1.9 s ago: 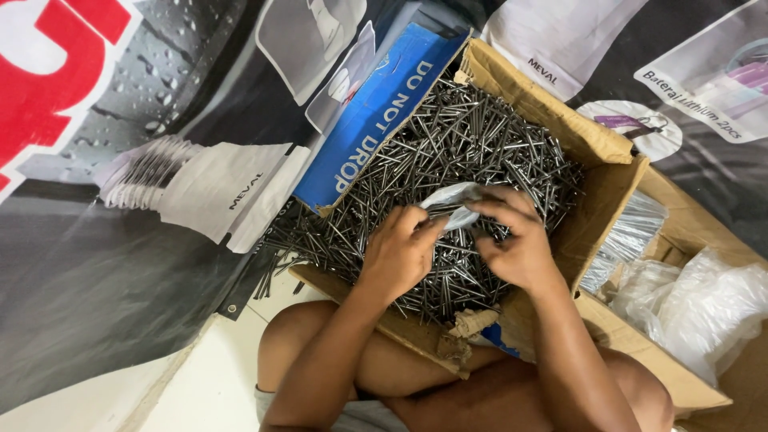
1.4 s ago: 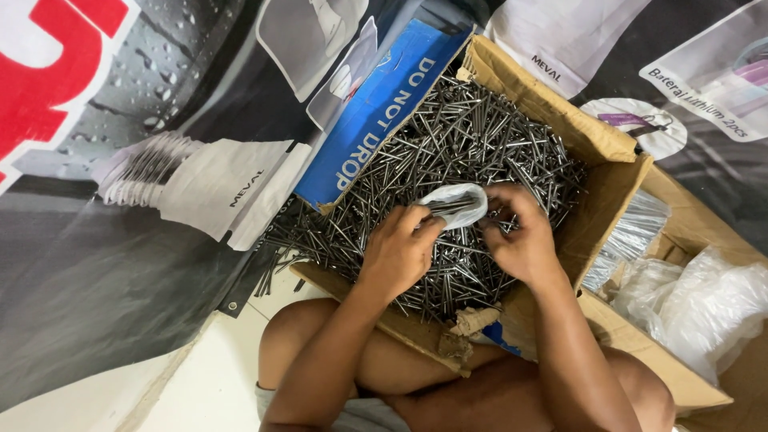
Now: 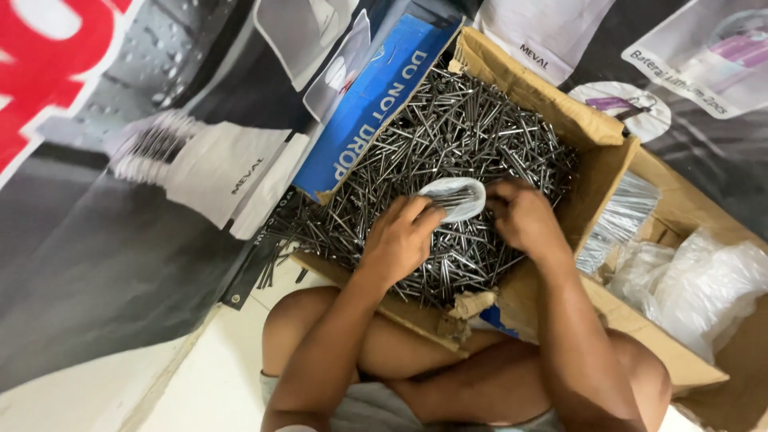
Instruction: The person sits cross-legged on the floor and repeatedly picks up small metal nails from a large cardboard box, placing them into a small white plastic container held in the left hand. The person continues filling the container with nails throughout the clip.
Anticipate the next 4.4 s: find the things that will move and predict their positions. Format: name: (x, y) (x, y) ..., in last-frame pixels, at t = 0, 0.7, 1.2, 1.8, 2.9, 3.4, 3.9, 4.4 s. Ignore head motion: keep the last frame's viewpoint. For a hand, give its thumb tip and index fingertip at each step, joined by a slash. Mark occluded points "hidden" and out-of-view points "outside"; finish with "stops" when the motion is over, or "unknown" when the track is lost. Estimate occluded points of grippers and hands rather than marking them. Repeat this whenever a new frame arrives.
small clear plastic bag: (454, 199) (444, 232) (440, 230) (450, 238) (444, 238) (438, 225) (441, 228) (444, 230)
bunch of metal nails: hidden (491, 177) (479, 222) (462, 224) (443, 230) (435, 220) (438, 223) (443, 228)
left hand: (430, 220)/(443, 215) (416, 236)/(433, 229) (415, 240)/(422, 236) (421, 240)/(427, 241) (422, 246)/(416, 247) (420, 222)/(414, 221) (421, 223)/(416, 222) (418, 228)/(414, 221)
right hand: (492, 215)/(483, 198) (484, 196)/(480, 178) (498, 228)/(497, 218) (485, 232)/(485, 221) (450, 219)/(451, 214) (452, 220)/(457, 216) (445, 223)/(451, 217) (467, 230)/(464, 211)

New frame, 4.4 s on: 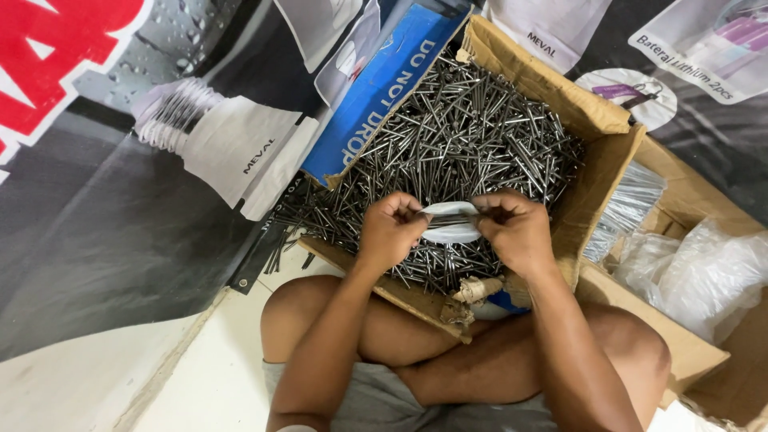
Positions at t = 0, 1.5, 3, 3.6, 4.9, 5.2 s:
small clear plastic bag: (451, 222) (439, 222) (433, 220) (435, 220) (431, 218) (427, 220)
bunch of metal nails: hidden hidden hidden (473, 193) (433, 216) (427, 217)
left hand: (426, 220)/(421, 212) (410, 220)/(412, 214) (414, 242)/(420, 237) (412, 242)/(417, 232) (406, 243)/(415, 234) (405, 245)/(413, 237)
right hand: (473, 222)/(471, 203) (455, 223)/(460, 213) (474, 209)/(472, 190) (466, 194)/(461, 183) (448, 218)/(457, 209) (439, 218)/(444, 210)

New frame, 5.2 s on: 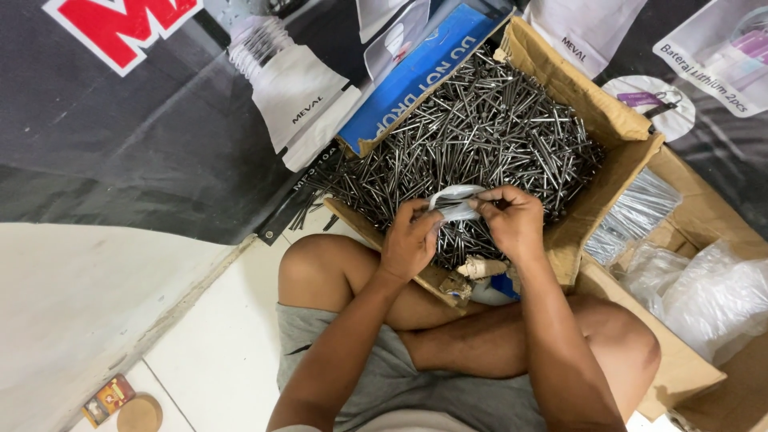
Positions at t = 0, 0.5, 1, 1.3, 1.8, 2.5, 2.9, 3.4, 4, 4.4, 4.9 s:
bunch of metal nails: hidden hidden hidden hidden hidden hidden (510, 207) (519, 183) (488, 206) (471, 209) (471, 213)
left hand: (432, 223)/(441, 217) (431, 222)/(442, 220) (439, 217)/(445, 209) (437, 216)/(443, 200) (444, 220)/(448, 198) (441, 207)/(438, 186) (455, 192)/(455, 183) (449, 221)/(458, 214) (450, 227)/(462, 218) (455, 232)/(468, 226) (460, 232)/(474, 229)
right hand: (468, 203)/(474, 196) (475, 198)/(481, 188) (485, 205)/(489, 181) (489, 201)/(496, 179) (484, 199)/(490, 182) (490, 226)/(485, 212) (510, 224)/(507, 214) (531, 192)/(531, 182) (523, 212)/(521, 192) (491, 216)/(485, 196) (480, 220)/(475, 210)

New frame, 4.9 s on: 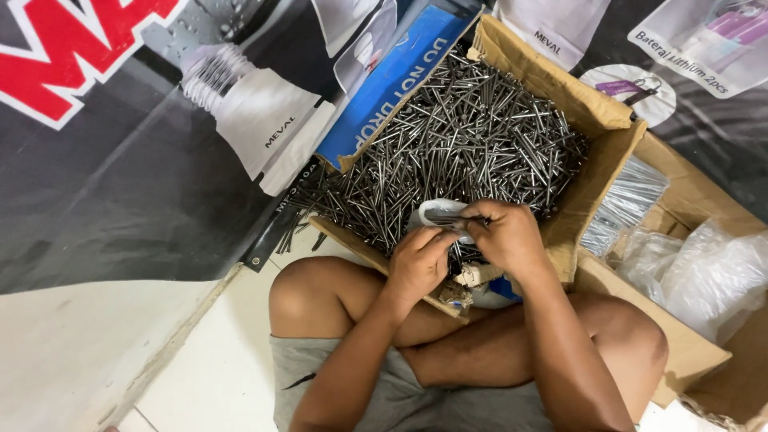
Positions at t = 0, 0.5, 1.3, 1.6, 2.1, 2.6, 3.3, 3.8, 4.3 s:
small clear plastic bag: (442, 218) (447, 216) (452, 208) (454, 208) (457, 208) (451, 213) (453, 215) (449, 210) (449, 211)
left hand: (445, 240)/(458, 236) (440, 232)/(444, 224) (428, 205)/(425, 201) (429, 201)/(425, 198) (452, 224)/(454, 203) (439, 240)/(446, 231) (437, 238)/(450, 232) (430, 236)/(444, 227) (435, 235)/(442, 231)
right hand: (464, 225)/(458, 216) (473, 220)/(469, 209) (475, 205)/(473, 197) (478, 207)/(474, 196) (470, 205)/(470, 195) (473, 202)/(476, 192) (470, 209)/(470, 188) (485, 208)/(481, 196) (488, 181)/(485, 172)

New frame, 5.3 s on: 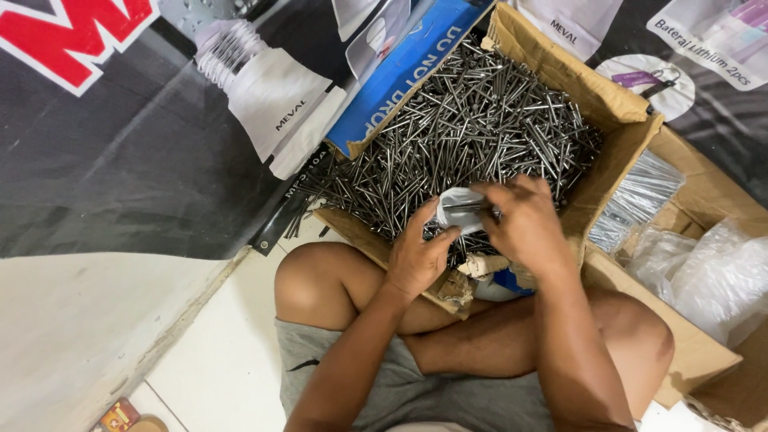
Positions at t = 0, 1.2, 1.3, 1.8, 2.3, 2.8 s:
left hand: (449, 234)/(457, 231) (441, 222)/(453, 214) (443, 225)/(455, 218) (445, 228)/(446, 219) (440, 225)/(447, 220) (437, 232)/(448, 226)
right hand: (482, 219)/(470, 196) (487, 187)/(489, 180) (486, 185)/(489, 176) (488, 194)/(489, 185) (512, 216)/(509, 201) (494, 214)/(496, 202)

